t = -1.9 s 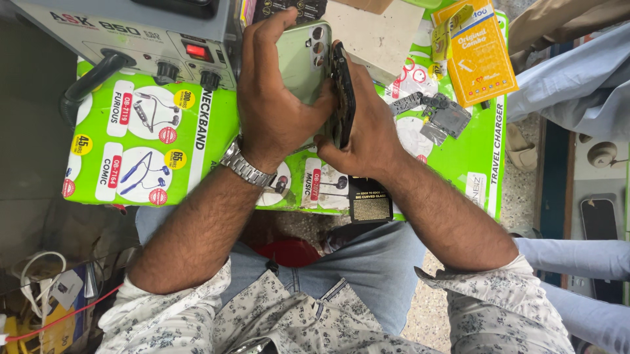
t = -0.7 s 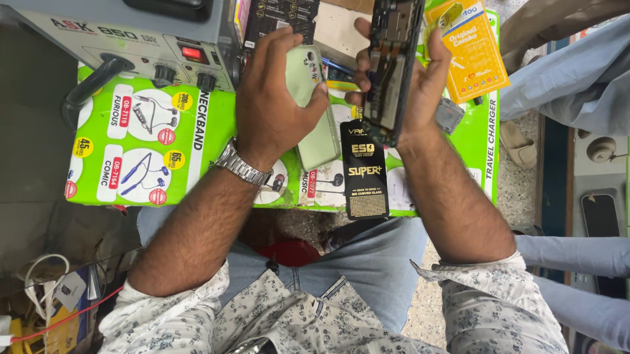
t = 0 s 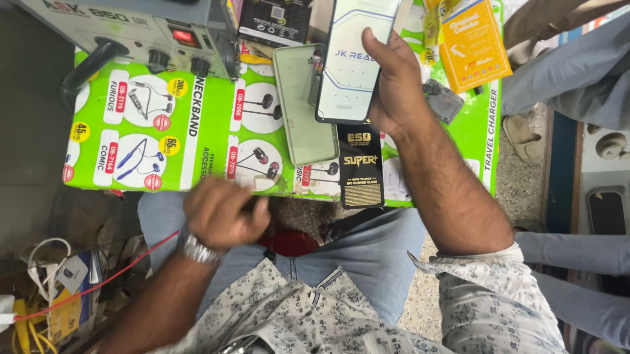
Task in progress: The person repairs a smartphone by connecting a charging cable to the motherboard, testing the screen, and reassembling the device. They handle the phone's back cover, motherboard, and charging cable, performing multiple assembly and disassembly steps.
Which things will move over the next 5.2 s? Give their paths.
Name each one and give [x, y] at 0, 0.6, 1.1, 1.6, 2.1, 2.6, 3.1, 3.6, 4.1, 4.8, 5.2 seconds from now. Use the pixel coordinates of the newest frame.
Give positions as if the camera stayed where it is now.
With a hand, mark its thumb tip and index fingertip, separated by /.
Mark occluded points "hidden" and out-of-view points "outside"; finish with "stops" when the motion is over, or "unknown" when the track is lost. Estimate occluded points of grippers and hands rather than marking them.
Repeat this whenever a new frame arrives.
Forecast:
black smartphone with exposed internals: [357, 51] [392, 45] [385, 49] [374, 49] [368, 51] [364, 53] [368, 52] [364, 55] [364, 53] [361, 57] [359, 57]
red charging cable: [148, 253] [138, 273] [128, 240] [129, 248] [179, 272] [117, 309] [141, 313] [147, 312] [153, 314] [153, 301] [150, 293]
left hand: [261, 195]/[248, 183] [208, 236]/[204, 228] [209, 253]/[203, 226] [187, 193]/[172, 174] [148, 318]/[140, 319] [217, 213]/[212, 205] [211, 282]/[209, 249] [162, 267]/[156, 259] [192, 277]/[187, 261] [189, 316]/[195, 303] [234, 301]/[229, 300]
right hand: [367, 32]/[350, 24] [421, 10]/[384, 5] [419, 14]/[394, 0] [390, 27]/[374, 14] [384, 29]/[373, 21] [384, 29]/[378, 22] [389, 25]/[376, 20] [378, 32]/[366, 19] [378, 30]/[366, 19] [376, 34]/[361, 27] [374, 32]/[359, 26]

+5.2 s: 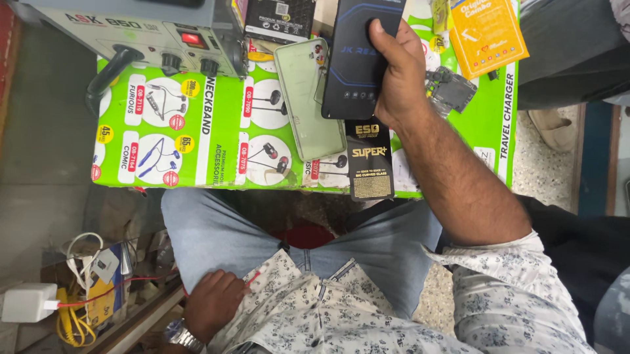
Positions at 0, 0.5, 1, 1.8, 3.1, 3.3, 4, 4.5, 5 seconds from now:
black smartphone with exposed internals: [361, 49] [369, 45] [388, 26] [350, 23] outside outside [227, 4] [219, 3] [219, 4]
red charging cable: [167, 282] [125, 314] [281, 142] hidden [283, 177] [288, 189] [301, 202] stops
left hand: [245, 291]/[241, 291] [246, 226]/[254, 213] [366, 49]/[365, 18] [382, 84]/[355, 21] [219, 11]/outside [203, 14]/outside [227, 39]/[282, 3] [221, 45]/outside [234, 54]/[279, 1]
right hand: [376, 24]/[361, 18] [387, 18]/[372, 17] [406, 11]/[396, 2] [401, 45]/[375, 20] [374, 51]/[362, 40] [346, 74]/[335, 65] [317, 114]/[325, 120] stops

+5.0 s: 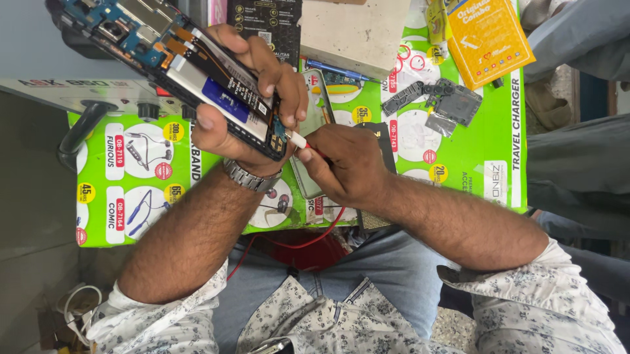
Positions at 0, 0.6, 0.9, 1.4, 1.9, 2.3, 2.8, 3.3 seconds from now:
black smartphone with exposed internals: [175, 67] [173, 65] [247, 45] [305, 29] [311, 25] [290, 30] [261, 51] [269, 55]
red charging cable: [299, 246] [297, 247] [296, 249] [295, 250] [296, 251] [296, 250] [309, 259] [313, 261]
left hand: [200, 117]/[243, 48] [220, 115]/[242, 60] [309, 90]/[249, 25] [305, 78]/[287, 22] [299, 74]/[275, 6] [326, 94]/[263, 2] [294, 87]/[284, 14] [300, 82]/[292, 24]
right hand: [302, 152]/[312, 154] [300, 150]/[309, 151] [317, 136]/[328, 103] [325, 102]/[330, 69] [327, 99]/[332, 66] [322, 110]/[331, 77] [327, 101]/[333, 87] [309, 112]/[328, 110]

